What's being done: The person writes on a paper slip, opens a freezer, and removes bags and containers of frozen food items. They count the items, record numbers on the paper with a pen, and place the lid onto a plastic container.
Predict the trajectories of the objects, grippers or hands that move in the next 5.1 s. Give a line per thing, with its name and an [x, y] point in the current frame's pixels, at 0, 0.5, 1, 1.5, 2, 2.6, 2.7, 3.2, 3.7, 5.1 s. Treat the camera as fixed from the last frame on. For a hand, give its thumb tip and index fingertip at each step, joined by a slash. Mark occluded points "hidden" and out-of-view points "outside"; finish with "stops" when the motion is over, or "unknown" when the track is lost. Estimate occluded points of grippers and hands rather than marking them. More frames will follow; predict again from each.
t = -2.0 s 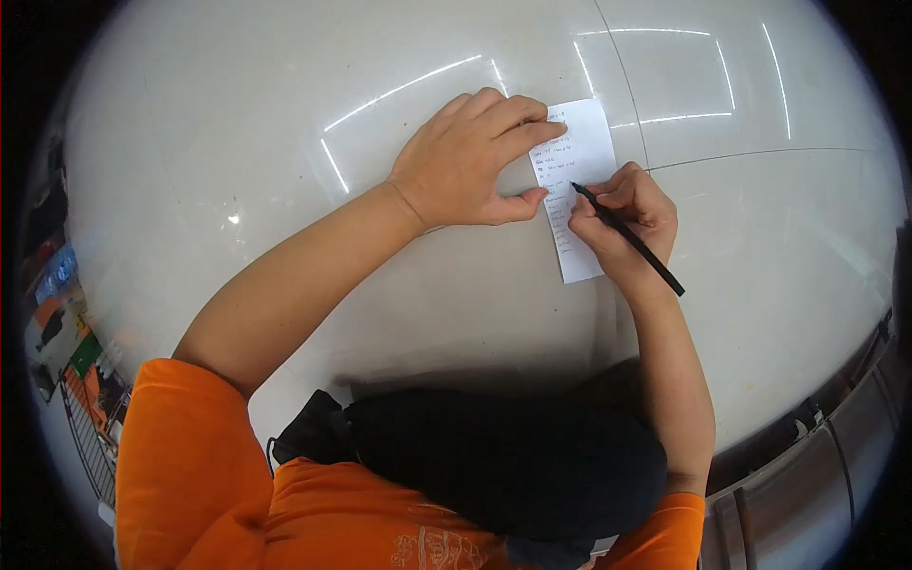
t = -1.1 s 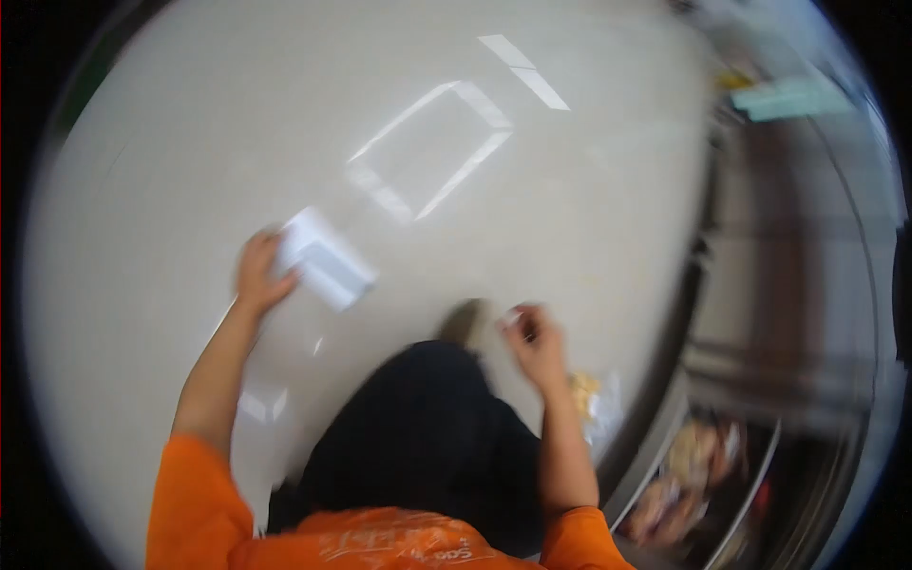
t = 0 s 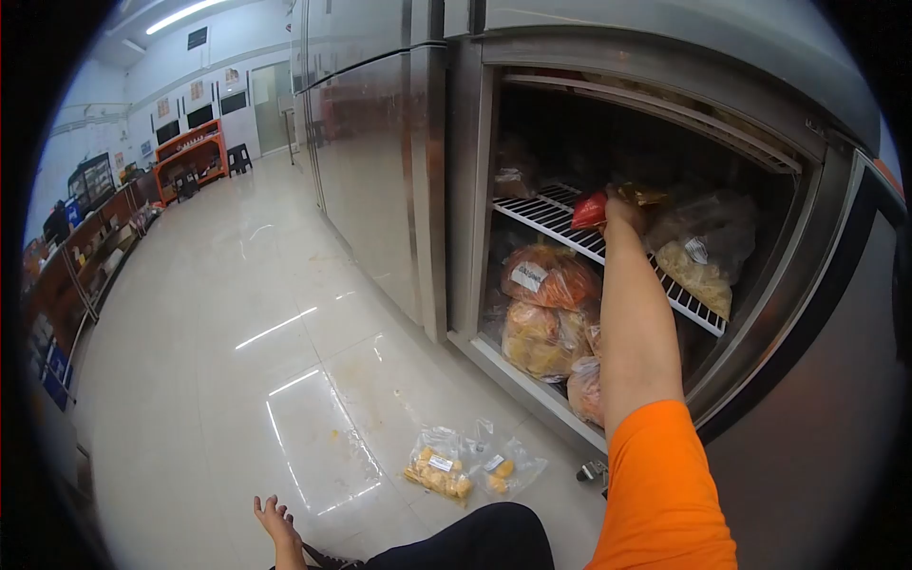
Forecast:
red and gold nugget bag: [610, 205] [617, 191] [456, 314] [313, 484] [308, 472] [310, 480] [308, 480] [304, 482] [285, 484] [291, 495]
left hand: [275, 500]/[257, 497] [281, 498]/[258, 490] [319, 485]/[330, 466] [281, 477]/[297, 461] [284, 473]/[312, 465] [282, 480]/[310, 466] [287, 480]/[312, 469] [291, 478]/[315, 472] [272, 482]/[296, 478] [289, 479]/[308, 472]
right hand: [608, 188]/[622, 206] [611, 201]/[629, 199] [497, 337]/[470, 319] [333, 470]/[356, 448] [330, 495]/[329, 475] [340, 486]/[334, 477] [338, 487]/[333, 477] [341, 492]/[333, 482] [331, 499]/[320, 482] [328, 523]/[323, 467]

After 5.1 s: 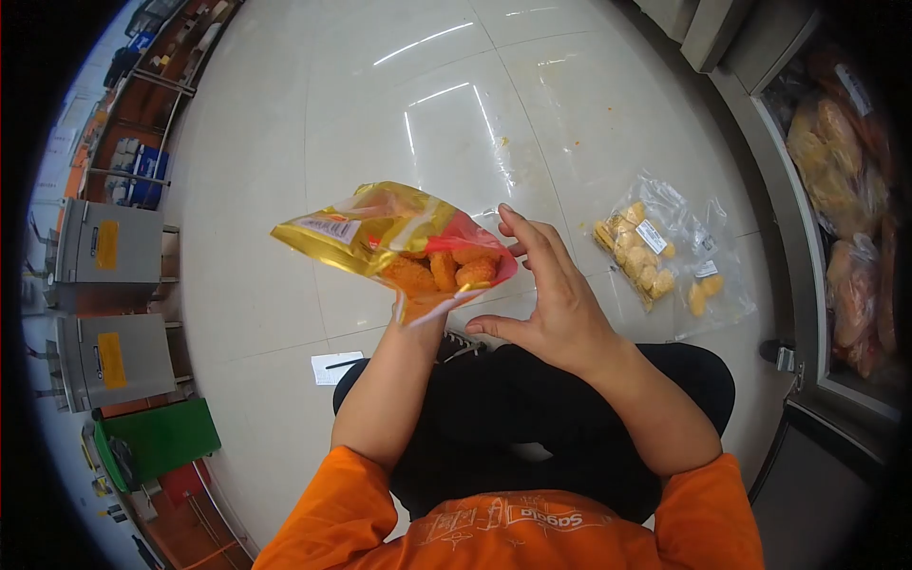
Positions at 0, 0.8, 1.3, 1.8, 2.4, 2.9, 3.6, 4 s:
red and gold nugget bag: [413, 254] [445, 261] [435, 264] [445, 262] [450, 254] [432, 242] [411, 239] [415, 237]
left hand: [416, 222]/[461, 210] [430, 220]/[474, 194] [427, 225]/[447, 196] [420, 218]/[453, 184] [430, 222]/[470, 204] [388, 221]/[426, 191] [418, 210]/[436, 195] [419, 212]/[442, 200]
right hand: [475, 330]/[503, 211] [491, 302]/[513, 207] [494, 295]/[511, 223] [496, 292]/[514, 216] [495, 292]/[515, 214] [478, 351]/[522, 203] [488, 363]/[511, 232] [491, 348]/[513, 230]

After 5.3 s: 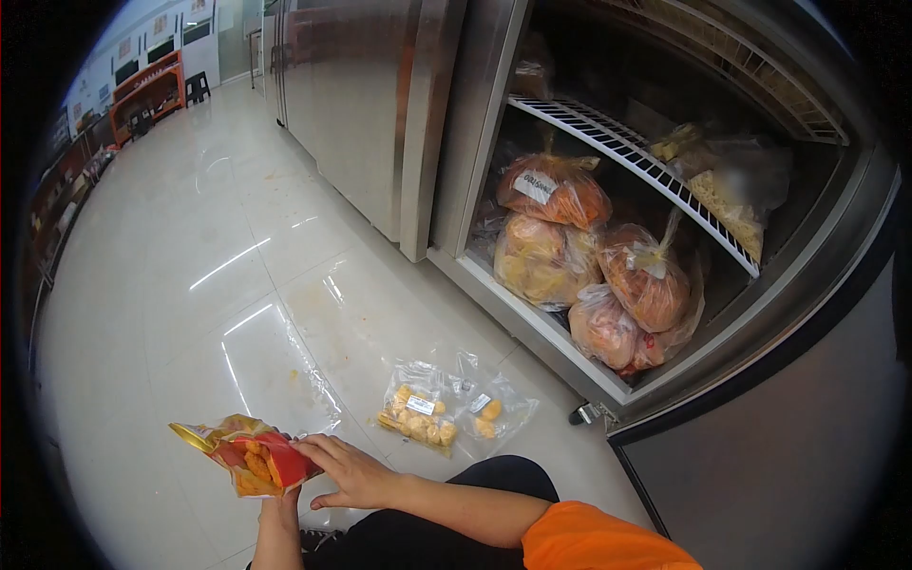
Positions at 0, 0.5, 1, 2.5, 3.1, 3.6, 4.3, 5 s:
red and gold nugget bag: [252, 455] [252, 453] [254, 454] [226, 475] [225, 475] [227, 475] [208, 495] [214, 490]
clear plastic container: hidden hidden hidden [659, 113] [659, 113] [665, 85] [411, 233] [325, 444]
left hand: [249, 444]/[261, 433] [250, 442]/[262, 431] [250, 441]/[261, 430] [199, 453]/[213, 425] [206, 478]/[214, 450] [205, 475]/[212, 445] [188, 498]/[193, 472] [184, 501]/[191, 469]

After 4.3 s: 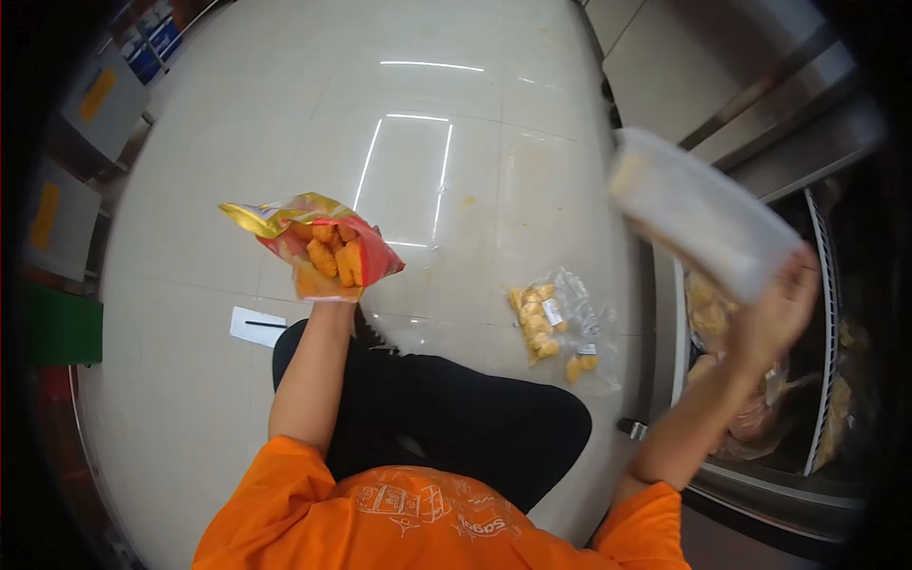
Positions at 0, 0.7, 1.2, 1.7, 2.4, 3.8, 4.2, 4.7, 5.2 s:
red and gold nugget bag: [321, 245] [331, 244] [416, 265] [438, 257] [417, 258] [391, 223] [369, 210] [408, 293] [385, 270]
clear plastic container: [705, 214] [449, 272] [453, 298] [454, 295] [462, 286] [461, 282] [459, 280] [441, 255] [441, 255]
left hand: [295, 234]/[324, 216] [287, 235]/[324, 212] [398, 229]/[387, 232] [442, 214]/[413, 221] [412, 252]/[402, 243] [372, 201]/[382, 202] [335, 188]/[369, 184] [328, 224]/[388, 212] [354, 226]/[386, 221]
right hand: [792, 256]/[789, 243] [443, 329]/[442, 318] [485, 282]/[479, 270] [478, 281]/[475, 269] [490, 282]/[489, 269] [494, 281]/[493, 270] [498, 281]/[498, 270] [475, 314]/[479, 291] [429, 290]/[438, 271]

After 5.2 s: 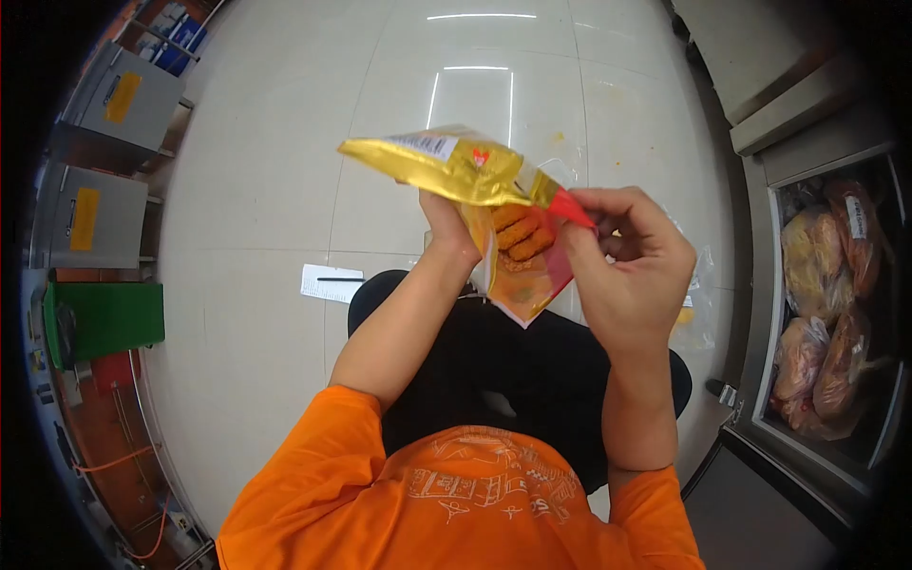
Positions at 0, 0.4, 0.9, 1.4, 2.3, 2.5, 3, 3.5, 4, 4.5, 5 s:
red and gold nugget bag: [492, 207] [464, 220] [501, 223] [502, 233] [493, 235] [498, 223] [486, 243] [492, 224] [450, 193] [475, 153] [477, 150]
orange breaded nuggets: hidden hidden hidden hidden hidden hidden hidden hidden [583, 214] [595, 192] hidden
left hand: [442, 164]/[480, 156] [452, 149]/[480, 141] [500, 170]/[558, 181] [504, 181]/[547, 168] [488, 171]/[537, 170] [490, 167]/[537, 164] [481, 161]/[544, 165] [458, 155]/[518, 151] [423, 139]/[458, 123] [402, 147]/[445, 121] [400, 153]/[447, 125]
right hand: [567, 222]/[577, 199] [559, 239]/[570, 191] [571, 241]/[609, 195] [589, 257]/[650, 206] [576, 241]/[647, 184] [582, 225]/[653, 169] [583, 244]/[663, 175] [588, 217]/[655, 160] [580, 228]/[589, 203] [593, 211]/[600, 183] [580, 216]/[604, 172]

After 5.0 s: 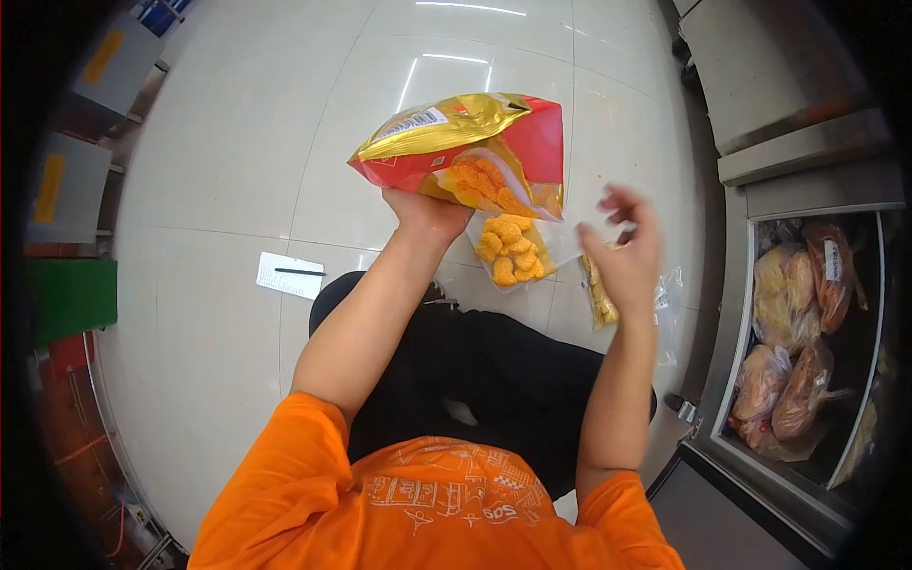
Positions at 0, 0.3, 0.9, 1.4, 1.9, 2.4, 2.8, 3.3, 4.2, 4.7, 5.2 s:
red and gold nugget bag: [470, 152] [469, 169] [470, 172] [473, 175] [475, 176] [470, 160] [473, 164] [463, 166] [437, 166] [434, 212] [422, 155]
orange breaded nuggets: hidden [528, 265] [537, 259] [541, 261] [608, 212] hidden hidden hidden hidden hidden hidden
left hand: [385, 146]/[440, 120] [383, 148]/[444, 126] [392, 144]/[448, 126] [391, 148]/[453, 127] [398, 145]/[457, 128] [384, 148]/[455, 124] [380, 151]/[451, 125] [392, 145]/[466, 129] [423, 142]/[503, 139] [442, 151]/[511, 152] [414, 127]/[474, 123]
right hand: [574, 238]/[604, 195] [520, 287]/[540, 246] [537, 276]/[551, 243] [538, 269]/[549, 236] [580, 234]/[604, 195] [606, 197]/[636, 164] [522, 250]/[514, 226] [539, 262]/[541, 236] [643, 176]/[659, 142] [541, 237]/[527, 209] [516, 247]/[489, 222]

